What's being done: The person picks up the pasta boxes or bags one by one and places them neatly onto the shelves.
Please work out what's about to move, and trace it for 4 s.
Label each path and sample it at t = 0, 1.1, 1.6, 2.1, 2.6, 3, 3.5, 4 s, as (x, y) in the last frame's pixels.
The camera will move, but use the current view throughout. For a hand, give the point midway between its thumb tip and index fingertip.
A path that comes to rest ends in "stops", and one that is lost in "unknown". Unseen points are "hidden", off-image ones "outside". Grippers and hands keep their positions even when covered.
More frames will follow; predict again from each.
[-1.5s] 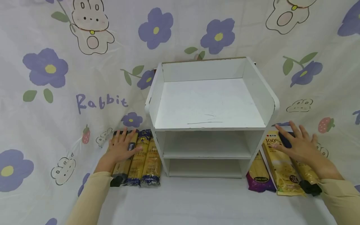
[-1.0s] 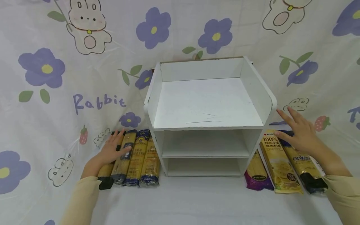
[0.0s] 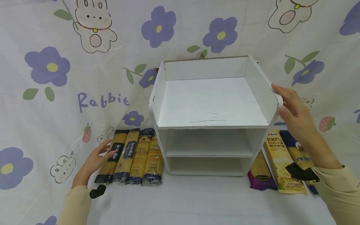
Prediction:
La Sicilia spaghetti bag with dark navy ends: (112, 156) (114, 156) (114, 155) (114, 155) (114, 154) (114, 153) (112, 150) (115, 144)
left hand: (122, 142) (121, 156) (122, 155) (122, 155) (123, 155) (123, 154) (122, 151) (125, 147)

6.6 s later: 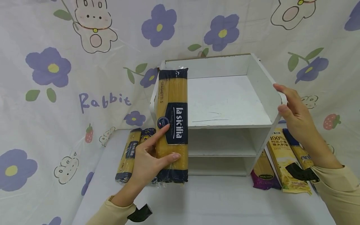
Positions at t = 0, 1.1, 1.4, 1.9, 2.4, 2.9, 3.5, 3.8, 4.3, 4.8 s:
La Sicilia spaghetti bag with dark navy ends: (172, 124) (171, 127) (172, 129) (173, 128) (173, 127) (173, 126) (174, 123) (175, 118) (175, 114) (175, 112)
left hand: (176, 138) (175, 136) (171, 130) (172, 138) (174, 147) (175, 142) (175, 137) (175, 133) (174, 129) (174, 128)

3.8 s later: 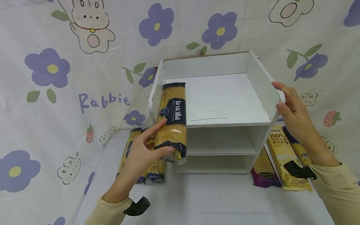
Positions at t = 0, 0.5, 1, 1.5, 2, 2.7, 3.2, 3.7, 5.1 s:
La Sicilia spaghetti bag with dark navy ends: (173, 117) (173, 113) (173, 112) (173, 112) (173, 112) (173, 106) (173, 102) stops
left hand: (173, 132) (172, 128) (172, 127) (166, 129) (190, 157) (190, 144) (189, 135) (180, 154) (135, 156)

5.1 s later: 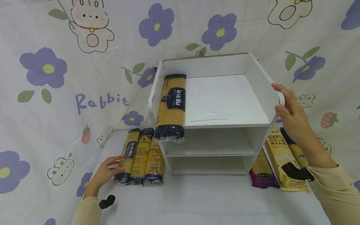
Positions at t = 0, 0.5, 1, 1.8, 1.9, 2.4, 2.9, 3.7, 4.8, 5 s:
La Sicilia spaghetti bag with blue ends: (128, 155) (128, 155) (127, 155) (127, 155) (127, 155) (127, 155) (126, 155) (122, 140) (118, 113) (126, 114)
left hand: (133, 157) (133, 159) (133, 158) (133, 157) (133, 157) (135, 157) (135, 155) (133, 147) (134, 135) (140, 135)

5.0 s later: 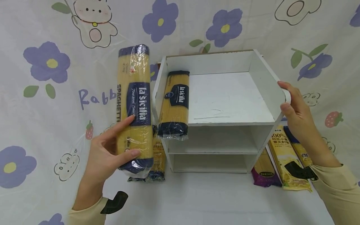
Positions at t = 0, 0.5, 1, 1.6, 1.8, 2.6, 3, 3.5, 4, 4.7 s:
La Sicilia spaghetti bag with blue ends: (135, 110) (175, 109) (207, 113) (213, 120) (215, 122) stops
left hand: (143, 132) (179, 131) (209, 135) (217, 139) (219, 139) (221, 140) (219, 138) stops

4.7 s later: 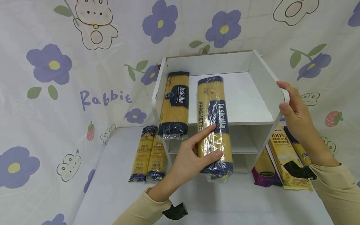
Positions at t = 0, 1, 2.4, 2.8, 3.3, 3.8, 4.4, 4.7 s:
La Sicilia spaghetti bag with blue ends: (214, 123) (214, 122) (213, 117) (211, 112) (211, 108) (211, 103) (212, 99) (212, 99)
left hand: (218, 136) (219, 143) (217, 134) (215, 131) (216, 125) (218, 122) (219, 115) (219, 115)

